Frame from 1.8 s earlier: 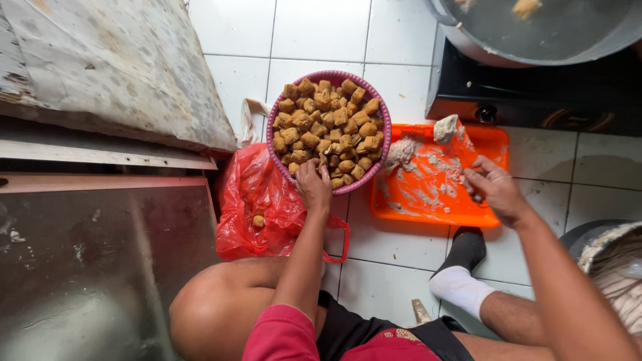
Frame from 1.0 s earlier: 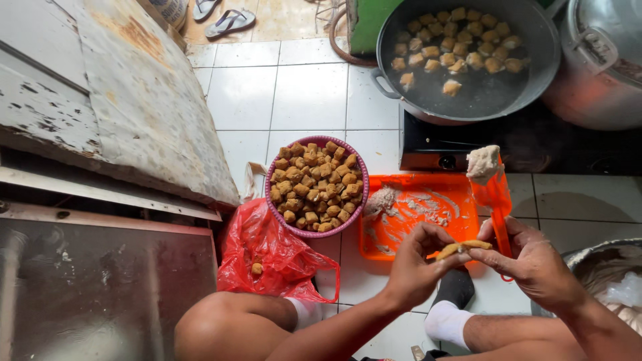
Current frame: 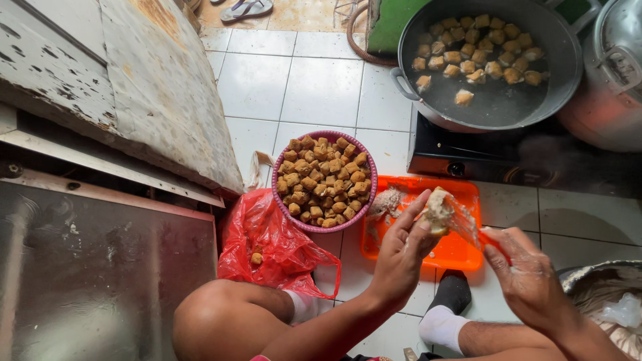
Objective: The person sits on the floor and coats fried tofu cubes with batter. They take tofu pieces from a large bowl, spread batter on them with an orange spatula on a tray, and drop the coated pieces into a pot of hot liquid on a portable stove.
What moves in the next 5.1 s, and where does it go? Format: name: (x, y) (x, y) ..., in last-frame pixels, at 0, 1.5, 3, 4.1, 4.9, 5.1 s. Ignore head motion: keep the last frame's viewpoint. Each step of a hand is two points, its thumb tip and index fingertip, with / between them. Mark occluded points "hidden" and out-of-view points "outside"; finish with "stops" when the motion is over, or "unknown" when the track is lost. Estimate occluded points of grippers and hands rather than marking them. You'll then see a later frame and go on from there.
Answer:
orange spatula: (475, 232) (498, 230) (528, 234) (416, 233) (410, 219) (418, 220)
fried tofu cube: (434, 213) (412, 210) hidden hidden hidden hidden
left hand: (426, 223)/(430, 192) (419, 211)/(399, 176) (444, 131)/(416, 110) (336, 233)/(325, 208) (333, 232)/(324, 215) (331, 228)/(326, 217)
right hand: (488, 248)/(483, 230) (516, 250)/(518, 230) (546, 268)/(534, 253) (416, 238)/(411, 242) (411, 228)/(406, 228) (419, 228)/(416, 228)

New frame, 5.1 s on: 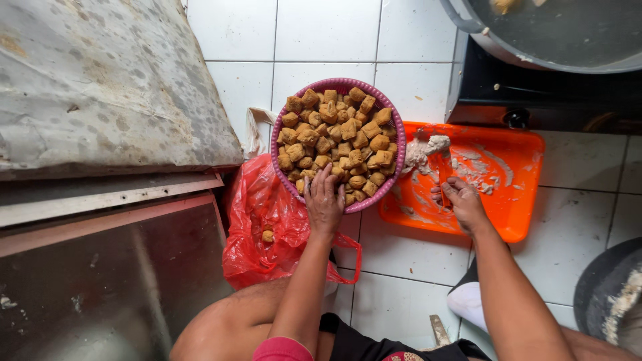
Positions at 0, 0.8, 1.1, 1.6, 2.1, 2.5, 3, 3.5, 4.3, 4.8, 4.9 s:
orange spatula: (442, 170) (567, 197) (551, 195) (583, 183) (598, 194) (601, 202) (593, 206) (595, 208) (598, 213) stops
fried tofu cube: hidden (393, 154) (478, 220) (515, 237) (527, 241) (529, 249) (526, 254) (527, 256) stops
left hand: (340, 186)/(333, 175) (389, 160)/(385, 140) (472, 231)/(470, 205) (464, 238)/(459, 235) (376, 196)/(392, 157) (339, 189)/(347, 151) (339, 180)/(345, 146) (322, 180)/(327, 149) (326, 209)/(317, 174) (288, 215)/(283, 195) (287, 215)/(283, 199)
right hand: (443, 181)/(439, 180) (533, 241)/(528, 234) (504, 250)/(505, 221) (538, 232)/(537, 223) (549, 238)/(546, 226) (549, 243)/(547, 236) (545, 250)/(544, 242) (547, 251)/(543, 241) (547, 257)/(544, 246) stops

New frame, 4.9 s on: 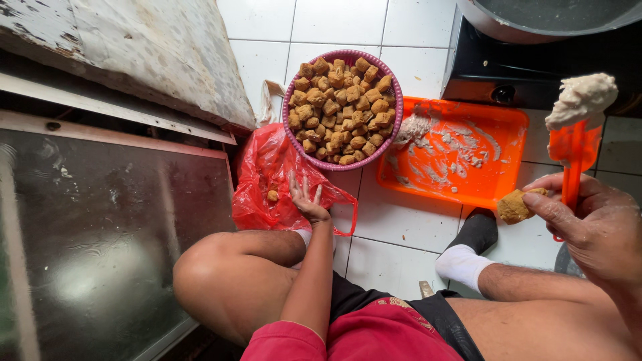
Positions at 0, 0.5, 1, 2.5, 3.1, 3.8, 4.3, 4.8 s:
orange spatula: (574, 157) (563, 154) (544, 166) (543, 184) (530, 180) (564, 180) (592, 172) (590, 185)
fried tofu cube: (515, 206) (510, 201) (500, 210) (474, 176) (441, 145) (417, 173) hidden hidden
left hand: (297, 186)/(294, 173) (498, 219)/(491, 190) (490, 207)/(495, 209) (475, 197)/(464, 156) (434, 153)/(441, 132) (420, 176)/(425, 174) (461, 48)/(454, 23) (342, 160)/(345, 118)
right hand: (531, 199)/(530, 194) (526, 196)/(525, 191) (522, 204)/(515, 198) (555, 201)/(563, 170) (546, 203)/(541, 179) (582, 199)/(536, 210) (608, 193)/(554, 199) (604, 205)/(555, 212)

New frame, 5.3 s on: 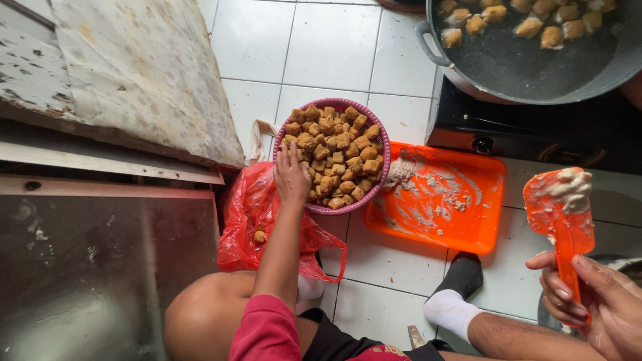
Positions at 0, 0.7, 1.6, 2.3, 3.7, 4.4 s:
orange spatula: (567, 238) (493, 217) (409, 195) (408, 189) (508, 214) (516, 211)
fried tofu cube: hidden hidden hidden hidden (475, 243) (495, 250)
left hand: (305, 164)/(293, 141) (313, 169)/(310, 164) (344, 212)/(337, 200) (341, 208)/(334, 198) (460, 249)/(470, 249) (481, 275)/(494, 268)
right hand: (581, 258)/(541, 264) (499, 235)/(495, 242) (408, 196)/(401, 197) (414, 192)/(405, 197) (487, 251)/(494, 251) (501, 254)/(493, 243)

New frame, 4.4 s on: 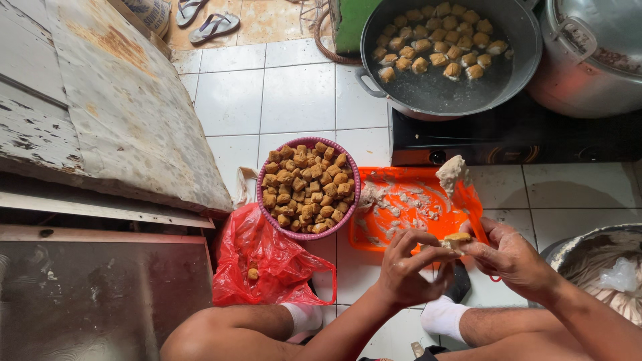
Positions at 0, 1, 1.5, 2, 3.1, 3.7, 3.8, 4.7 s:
orange spatula: (468, 206) (456, 214) (475, 215) (470, 212) (481, 206) (484, 202) (484, 208) (399, 222)
fried tofu cube: (456, 242) (425, 206) (431, 214) (403, 204) (389, 227) hidden hidden hidden
left hand: (446, 264)/(453, 254) (420, 221)/(418, 203) (420, 234)/(418, 214) (415, 212)/(405, 192) (393, 226)/(394, 225) (351, 166)/(349, 159) (337, 182)/(337, 175) (320, 234)/(309, 218)
right hand: (465, 245)/(459, 239) (476, 234)/(465, 218) (485, 229)/(484, 208) (486, 229)/(484, 209) (499, 226)/(494, 216) (503, 229)/(487, 223) (493, 230)/(489, 238) (399, 229)/(395, 235)

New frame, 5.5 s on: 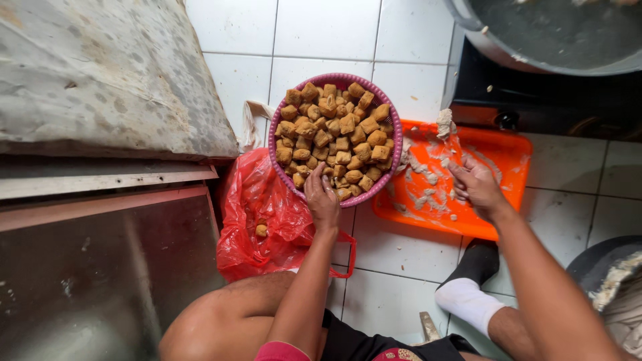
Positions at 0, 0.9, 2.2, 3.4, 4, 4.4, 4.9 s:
orange spatula: (454, 152) (553, 191) (538, 210) (578, 212) (512, 226) (560, 204) (620, 216)
fried tofu cube: hidden (508, 221) (469, 192) (463, 204) (473, 228) (428, 175) outside
left hand: (325, 177)/(322, 162) (513, 235)/(522, 208) (458, 189)/(459, 190) (475, 218)/(465, 186) (477, 244)/(474, 211) (428, 173)/(436, 171) (449, 33)/(460, 30)
right hand: (451, 163)/(455, 170) (504, 242)/(522, 240) (550, 240)/(517, 243) (600, 242)/(609, 216) (545, 259)/(527, 237) (581, 238)/(548, 246) (635, 248)/(579, 246)

